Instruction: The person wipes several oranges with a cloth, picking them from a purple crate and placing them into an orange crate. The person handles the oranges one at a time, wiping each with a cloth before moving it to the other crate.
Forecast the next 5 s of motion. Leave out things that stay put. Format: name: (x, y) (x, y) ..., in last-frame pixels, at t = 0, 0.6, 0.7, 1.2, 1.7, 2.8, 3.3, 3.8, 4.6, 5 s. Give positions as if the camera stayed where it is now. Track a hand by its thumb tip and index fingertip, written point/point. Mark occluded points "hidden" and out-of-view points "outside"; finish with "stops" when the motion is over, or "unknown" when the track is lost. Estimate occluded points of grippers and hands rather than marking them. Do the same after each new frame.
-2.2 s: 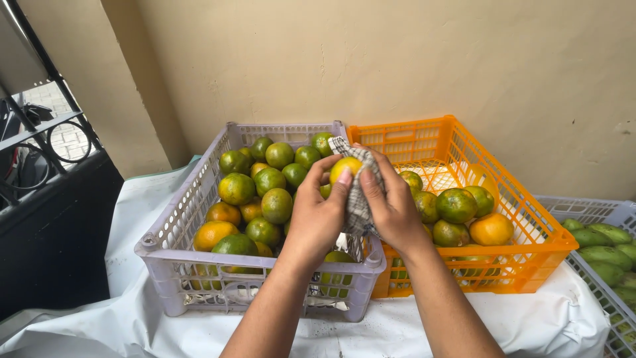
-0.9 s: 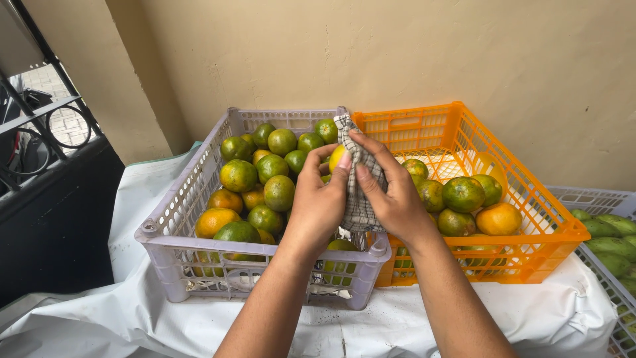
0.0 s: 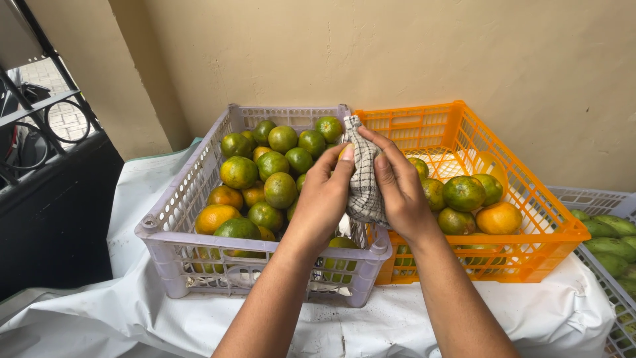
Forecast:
yellow-green orange: (347, 155) (353, 159) (354, 159) (363, 158) (369, 158) (354, 151) (366, 153) (357, 152) (355, 153) (362, 152)
checkered cloth: (364, 174) (371, 176) (372, 176) (380, 179) (381, 179) (368, 173) (378, 174) (368, 179) (372, 188) (375, 188)
left hand: (350, 147)/(349, 139) (335, 140)/(362, 137) (336, 140)/(359, 135) (368, 155)/(367, 138) (366, 174)/(353, 145) (354, 143)/(338, 134) (362, 165)/(362, 126) (335, 144)/(347, 133) (356, 149)/(346, 141) (359, 155)/(354, 129)
right hand: (382, 155)/(359, 128) (393, 151)/(364, 149) (392, 148)/(364, 149) (405, 147)/(373, 139) (407, 146)/(376, 141) (383, 152)/(364, 139) (395, 147)/(375, 128) (384, 157)/(368, 124) (375, 162)/(366, 125) (397, 151)/(373, 125)

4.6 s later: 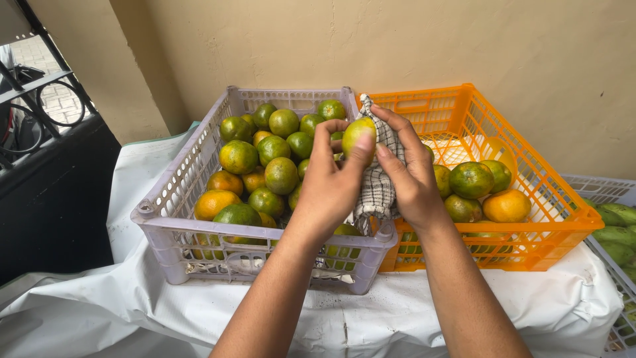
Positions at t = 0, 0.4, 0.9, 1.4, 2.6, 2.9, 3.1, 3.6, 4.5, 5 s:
yellow-green orange: (360, 137) (367, 137) (363, 134) (374, 139) (363, 139) (379, 141) (377, 133) (377, 137) (385, 139) (386, 136)
left hand: (362, 133)/(350, 125) (364, 139)/(359, 112) (369, 131)/(355, 120) (378, 145)/(365, 122) (363, 132)/(359, 126) (375, 155)/(382, 120) (377, 139)/(358, 123) (369, 148)/(365, 112) (386, 154)/(378, 113) (373, 137)/(369, 118)
right hand: (382, 147)/(372, 108) (406, 134)/(380, 107) (394, 141)/(378, 105) (407, 135)/(372, 112) (388, 140)/(374, 112) (411, 129)/(388, 108) (406, 130)/(387, 104) (411, 127)/(383, 109) (416, 130)/(390, 109) (421, 128)/(394, 106)

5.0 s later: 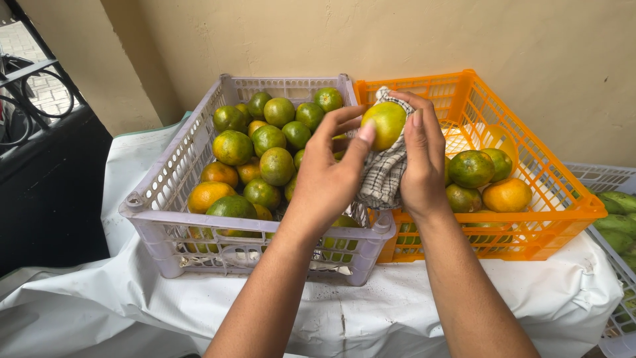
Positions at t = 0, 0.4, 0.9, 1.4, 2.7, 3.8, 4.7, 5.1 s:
yellow-green orange: (384, 124) (374, 130) (376, 120) (371, 130) (389, 129) (372, 130) (346, 118) (326, 112)
checkered cloth: (384, 167) (381, 169) (379, 167) (376, 170) (390, 169) (381, 170) (435, 139) (375, 157)
left hand: (370, 125)/(366, 105) (374, 144)/(365, 105) (361, 126)/(359, 116) (376, 135)/(377, 103) (378, 133)/(369, 104) (376, 128)/(357, 119) (344, 113)/(325, 98) (318, 108)/(301, 95)
right hand: (420, 115)/(392, 93) (404, 120)/(380, 98) (409, 120)/(392, 85) (397, 123)/(378, 96) (431, 109)/(393, 102) (410, 118)/(381, 104) (462, 136)/(484, 116) (352, 146)/(351, 140)

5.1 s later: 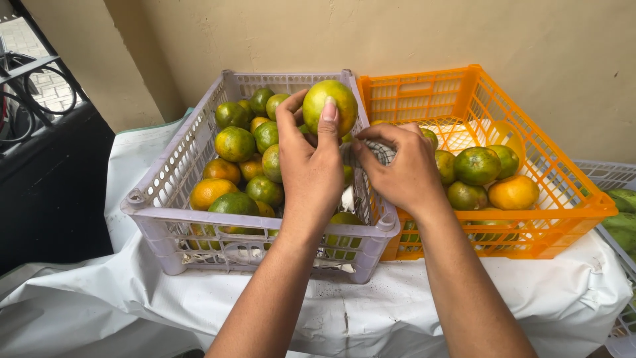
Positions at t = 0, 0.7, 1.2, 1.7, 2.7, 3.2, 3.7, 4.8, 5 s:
yellow-green orange: (330, 108) (381, 120) (403, 134) (401, 125) (401, 125) (401, 125) hidden hidden hidden
checkered cloth: (380, 154) (381, 173) (394, 176) (380, 155) (380, 155) (387, 151) (393, 147) (388, 139) (394, 137)
larger green-yellow orange: hidden hidden hidden hidden hidden (312, 102) (349, 84) (370, 82) (379, 88)
left hand: (322, 104)/(304, 91) (364, 122)/(355, 104) (394, 160)/(385, 153) (368, 118)/(348, 131) (317, 141)/(290, 137) (317, 120)/(308, 86) (363, 108)/(350, 64) (383, 82)/(368, 62) (394, 95)/(383, 69)
right hand: (356, 143)/(355, 137) (394, 113)/(392, 85) (398, 146)/(402, 115) (411, 101)/(403, 100) (325, 182)/(320, 153) (343, 143)/(331, 114) (391, 115)/(389, 119) (415, 108)/(412, 90) (418, 94)/(416, 92)

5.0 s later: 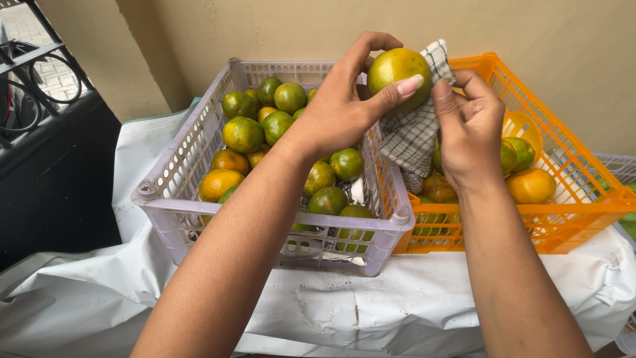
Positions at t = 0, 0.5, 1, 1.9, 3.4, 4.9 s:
checkered cloth: (412, 129) (419, 131) (404, 133) (400, 143) (432, 145) (434, 154)
larger green-yellow orange: (399, 79) (398, 86) (390, 82) (390, 86) (417, 115) (420, 118)
left hand: (415, 86)/(403, 58) (416, 95)/(400, 65) (411, 83)/(394, 66) (404, 76)/(380, 76) (433, 112)/(417, 85) (424, 133)/(442, 122)
right hand: (438, 84)/(434, 82) (456, 110)/(437, 77) (410, 103)/(424, 51) (405, 110)/(414, 60) (460, 101)/(422, 95) (453, 96)/(447, 119)

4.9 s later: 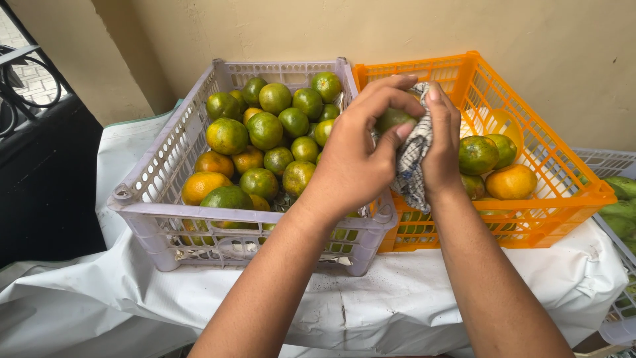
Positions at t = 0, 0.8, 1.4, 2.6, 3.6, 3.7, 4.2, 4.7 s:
checkered cloth: (414, 151) (416, 151) (408, 153) (407, 143) (393, 143) (408, 142) (394, 150) (385, 151)
larger green-yellow orange: (399, 115) (416, 109) (411, 110) (391, 98) (377, 94) (394, 109) (383, 107) (372, 102)
left hand: (403, 130)/(420, 119) (405, 136)/(412, 80) (389, 87)/(382, 114) (369, 91)/(361, 95) (373, 95)/(368, 78) (392, 106)/(387, 88) (390, 116)/(382, 75) (346, 83)/(348, 102)
right hand: (432, 93)/(427, 116) (453, 97)/(425, 90) (443, 99)/(414, 90) (432, 96)/(408, 70) (409, 99)/(402, 60) (431, 93)/(397, 68) (408, 103)/(387, 72) (393, 112)/(390, 67)

